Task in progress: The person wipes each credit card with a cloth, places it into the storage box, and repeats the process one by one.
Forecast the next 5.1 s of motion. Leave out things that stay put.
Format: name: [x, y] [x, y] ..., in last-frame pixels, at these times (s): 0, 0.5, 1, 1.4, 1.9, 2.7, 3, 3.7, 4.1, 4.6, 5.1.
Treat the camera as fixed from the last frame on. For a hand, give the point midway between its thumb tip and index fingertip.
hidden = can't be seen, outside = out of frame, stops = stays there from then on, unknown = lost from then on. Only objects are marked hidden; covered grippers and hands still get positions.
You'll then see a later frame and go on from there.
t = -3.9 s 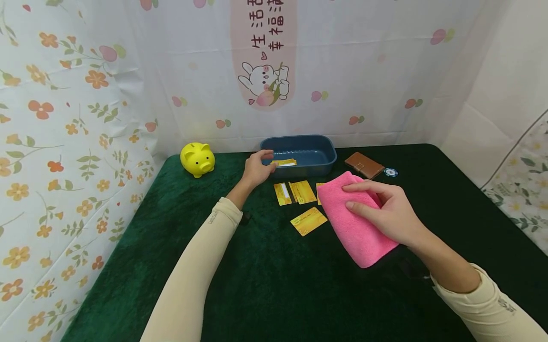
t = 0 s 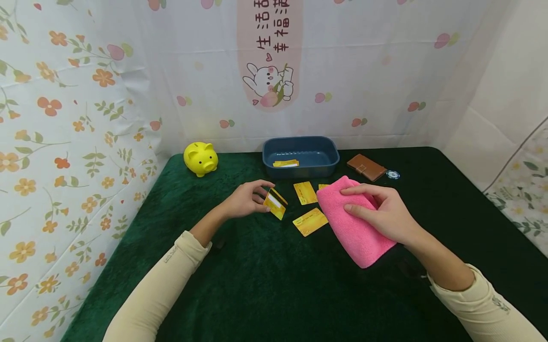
pink cloth: [355, 221] [354, 221] [356, 221] [353, 220] [354, 217] [351, 213] [347, 215] [340, 216] [338, 217] [337, 221] [344, 224]
yellow credit card: [275, 203] [289, 200] [297, 195] [302, 192] [305, 193] [312, 196] [309, 199] [304, 201] [301, 202] [305, 200] [308, 197]
left hand: [275, 197] [283, 198] [290, 194] [294, 193] [296, 196] [305, 198] stops
right hand: [349, 201] [348, 201] [350, 199] [347, 199] [350, 196] [347, 192] [343, 194] [336, 196] [333, 197] [329, 204] [332, 210]

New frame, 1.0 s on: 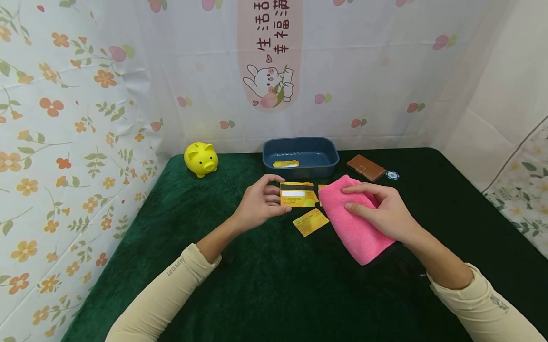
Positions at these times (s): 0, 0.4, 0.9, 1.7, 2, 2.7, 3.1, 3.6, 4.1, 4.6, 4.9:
pink cloth: [355, 220] [352, 220] [354, 217] [351, 213] [346, 214] [339, 216] [337, 217] [337, 221] [343, 224] [354, 219] [358, 217]
yellow credit card: [297, 195] [302, 192] [305, 193] [312, 196] [309, 199] [304, 201] [301, 203] [304, 200] [308, 197] [310, 193] [309, 192]
left hand: [290, 194] [293, 194] [296, 196] [305, 198] [305, 199] [307, 199] [307, 199] [308, 200] [305, 199] [300, 195] [299, 193]
right hand: [350, 199] [346, 199] [350, 196] [346, 192] [343, 194] [335, 196] [332, 197] [329, 204] [332, 210] [341, 206] [346, 202]

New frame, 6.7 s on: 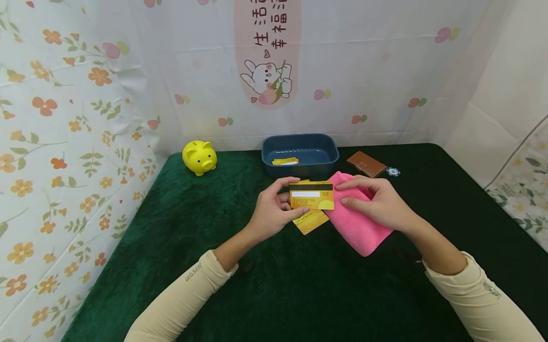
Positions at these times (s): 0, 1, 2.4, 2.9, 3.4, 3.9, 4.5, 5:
pink cloth: [357, 214] [348, 217] [347, 214] [348, 212] [351, 210] [352, 209] [345, 210] [342, 211]
right hand: [346, 194] [334, 199] [338, 197] [339, 195] [344, 191] [346, 189] [339, 190] [336, 191]

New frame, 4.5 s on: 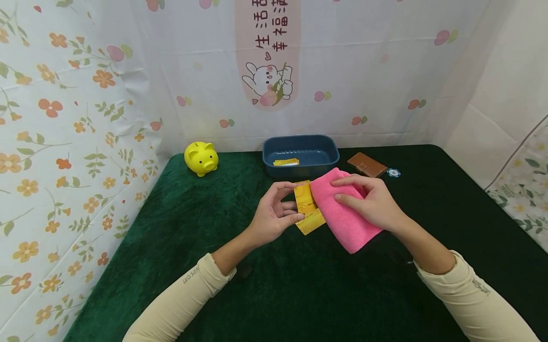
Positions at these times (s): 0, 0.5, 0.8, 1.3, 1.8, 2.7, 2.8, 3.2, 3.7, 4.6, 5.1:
pink cloth: [345, 210] [342, 211] [338, 212] [332, 213] [334, 216] [352, 213] [354, 212] [355, 203] [357, 205] [358, 211] [358, 211]
yellow credit card: [305, 198] [303, 196] [301, 196] [297, 199] [299, 188] [307, 193] [307, 194] [307, 195] [300, 182] [287, 157] [290, 152]
left hand: [302, 202] [303, 198] [301, 198] [302, 201] [301, 200] [298, 196] [298, 197] [297, 197] [290, 184] [280, 158] [283, 153]
right hand: [339, 190] [336, 191] [332, 192] [325, 194] [324, 201] [343, 198] [344, 194] [350, 186] [351, 186] [353, 193] [352, 194]

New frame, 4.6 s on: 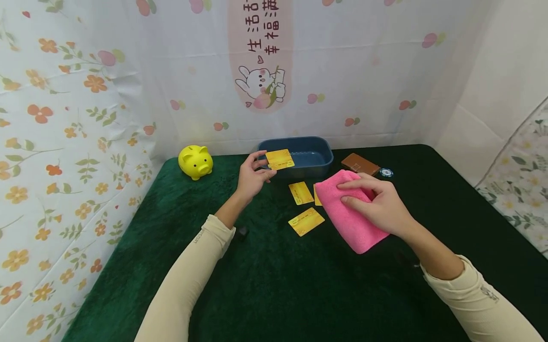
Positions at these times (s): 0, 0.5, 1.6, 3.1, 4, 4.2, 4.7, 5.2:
left hand: [274, 160] [276, 155] [279, 161] [304, 223] [302, 226] [302, 226] [302, 225] [304, 221]

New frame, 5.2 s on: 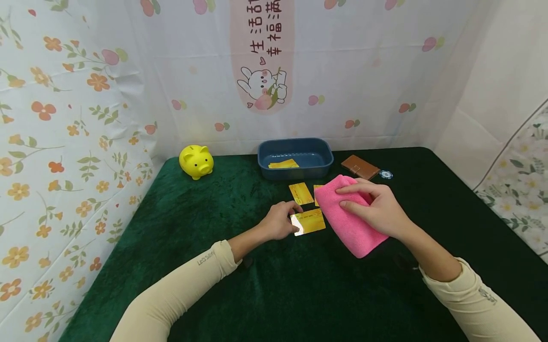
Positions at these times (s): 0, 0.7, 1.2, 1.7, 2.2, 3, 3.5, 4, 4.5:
yellow credit card: [308, 222] [307, 217] [303, 203] [301, 200] [302, 194] [306, 198] [301, 191] [303, 188] [307, 193]
left hand: [304, 222] [303, 212] [297, 201] [294, 198] [293, 197] [296, 200] [293, 193] [296, 192] [300, 197]

